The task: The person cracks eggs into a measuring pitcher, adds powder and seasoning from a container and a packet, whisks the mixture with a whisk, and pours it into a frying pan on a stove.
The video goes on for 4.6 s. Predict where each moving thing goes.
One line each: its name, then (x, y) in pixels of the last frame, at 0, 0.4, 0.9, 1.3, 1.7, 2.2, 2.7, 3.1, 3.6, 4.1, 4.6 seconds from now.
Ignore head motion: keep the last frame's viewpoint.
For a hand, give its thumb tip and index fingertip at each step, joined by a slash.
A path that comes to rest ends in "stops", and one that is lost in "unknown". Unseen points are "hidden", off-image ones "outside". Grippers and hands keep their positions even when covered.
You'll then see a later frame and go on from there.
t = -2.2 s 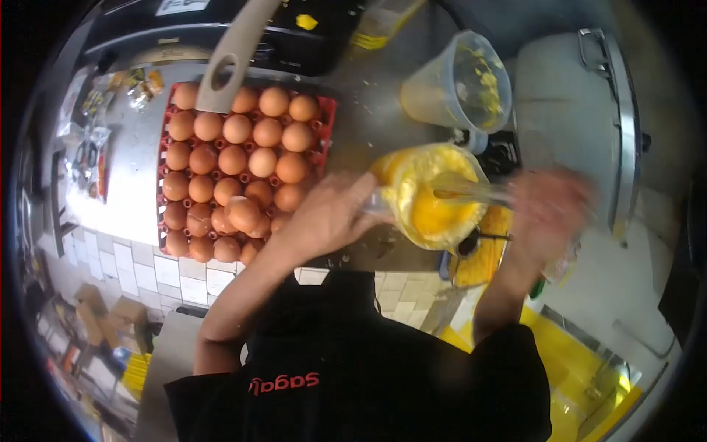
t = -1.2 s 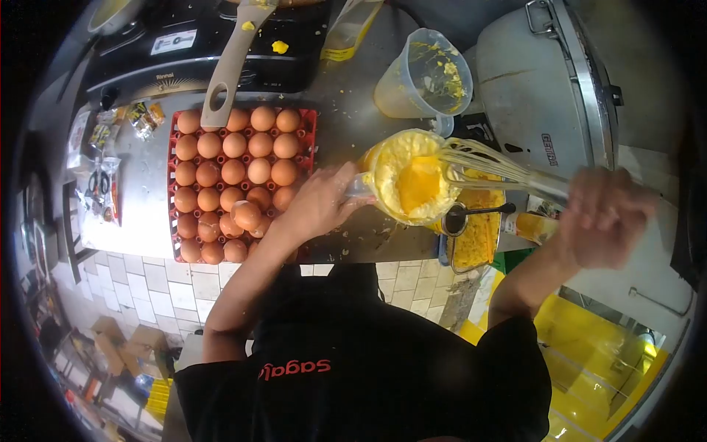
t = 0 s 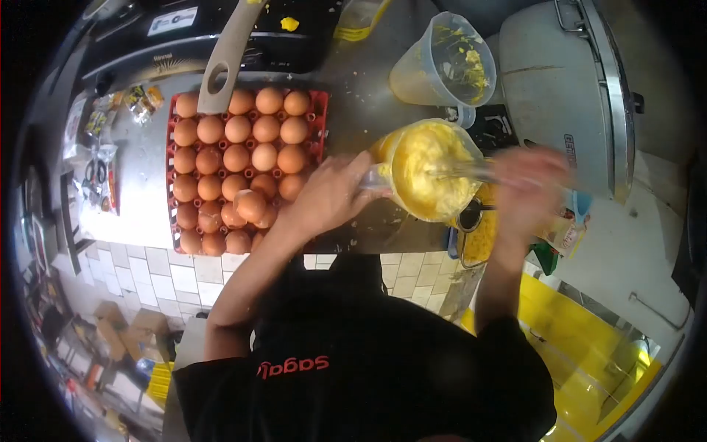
metal whisk: (481, 170) (455, 158) (462, 162) (446, 161) (504, 147) (464, 200) (467, 166) (472, 161) (458, 145) (482, 149) (470, 162)
right hand: (501, 136)/(490, 147) (562, 180)/(562, 179) (441, 133)/(434, 141) (457, 162)/(458, 164) (588, 136)/(584, 139) (528, 212)/(524, 211) (504, 137)/(503, 143) (483, 118)/(471, 124) (477, 114)/(464, 110) (539, 145)/(526, 134) (484, 125)/(478, 120)

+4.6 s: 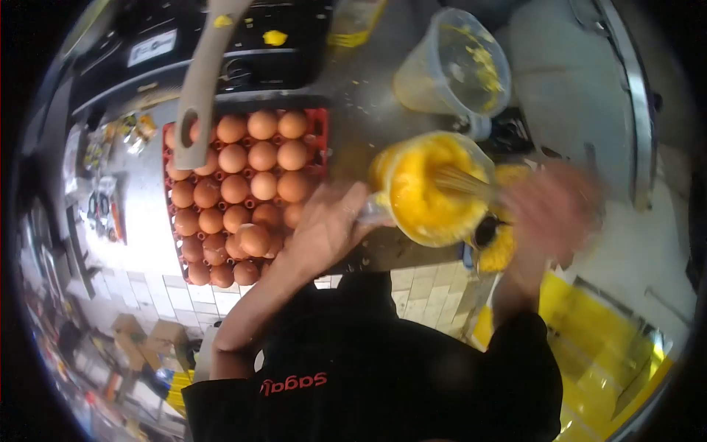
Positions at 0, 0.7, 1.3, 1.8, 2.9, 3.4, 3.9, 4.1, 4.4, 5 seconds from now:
metal whisk: (486, 190) (567, 203) (490, 198) (460, 179) (470, 188) (462, 192) (479, 204) (484, 216) (477, 233) (455, 236)
left hand: (386, 220)/(364, 200) (378, 215)/(360, 192) (384, 216)/(361, 191) (379, 214)/(364, 189) (375, 214)/(355, 196) (364, 218)/(355, 200) (357, 223)/(351, 203) (368, 226)/(358, 210) (403, 260)/(386, 240) (350, 290)/(343, 251)
right hand: (502, 147)/(495, 140) (668, 254)/(662, 256) (573, 178)/(568, 181) (502, 157)/(490, 155) (461, 134)/(454, 137) (554, 208)/(551, 196) (478, 196)/(474, 194) (554, 257)/(546, 247) (510, 231)/(503, 222) (460, 235)/(432, 221)

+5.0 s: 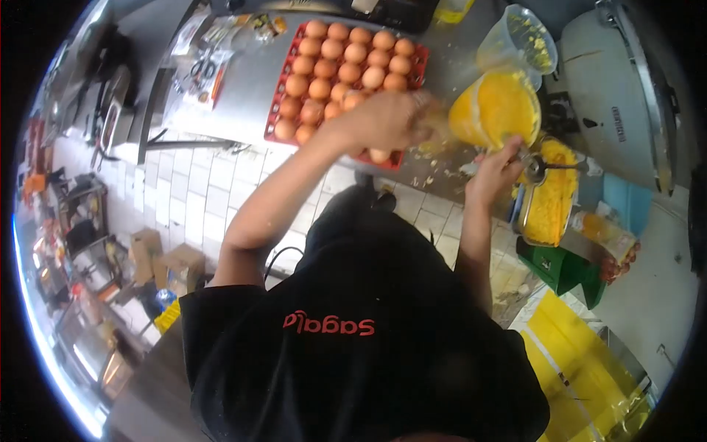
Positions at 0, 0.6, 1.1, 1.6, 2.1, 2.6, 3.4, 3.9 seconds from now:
clear measuring pitcher of egg mixture: (495, 110) (502, 115) outside outside outside outside outside hidden
metal whisk: (513, 146) (531, 153) outside hidden hidden hidden hidden hidden
plastic cooking oil pouch: (453, 10) (453, 10) (453, 10) (453, 10) outside (488, 6) outside outside
left hand: (433, 136)/(433, 109) (305, 50)/(306, 47) outside (432, 21)/(428, 13) outside (497, 33)/(489, 28) outside/(386, 5) outside
right hand: (517, 137)/(495, 136) (544, 151)/(539, 152) unknown

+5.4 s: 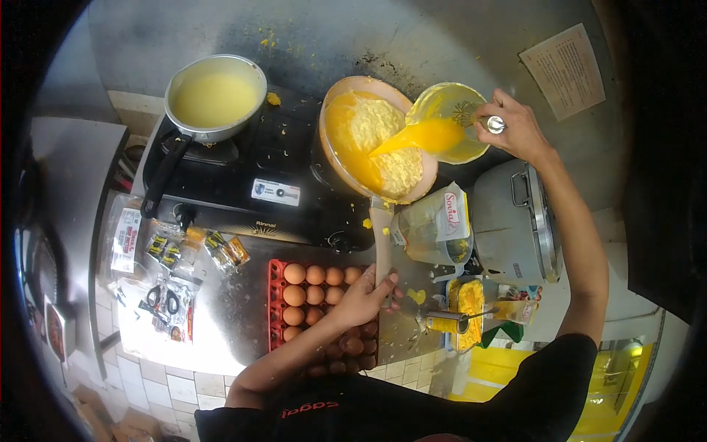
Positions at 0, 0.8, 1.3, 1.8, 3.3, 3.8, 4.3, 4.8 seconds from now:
clear measuring pitcher of egg mixture: (449, 123) (449, 126) (457, 124) (453, 136) (422, 306) stops
metal whisk: (479, 119) (481, 124) (483, 129) (475, 155) (431, 327) stops
orange spatula: hidden hidden hidden hidden (512, 331) (477, 312) (490, 336) (449, 390)
left hand: (394, 276)/(395, 275) (394, 275)/(394, 276) (394, 276)/(393, 277) (394, 276)/(392, 276) (381, 257)/(378, 250) (387, 258)/(381, 248) (383, 256)/(382, 241) (387, 262)/(395, 244)
right hand: (481, 128)/(481, 116) (483, 135)/(483, 122) (483, 142)/(487, 133) (469, 164)/(474, 155) (460, 350)/(466, 342) (473, 329)/(476, 326) (483, 350)/(485, 347) (435, 410)/(443, 407)

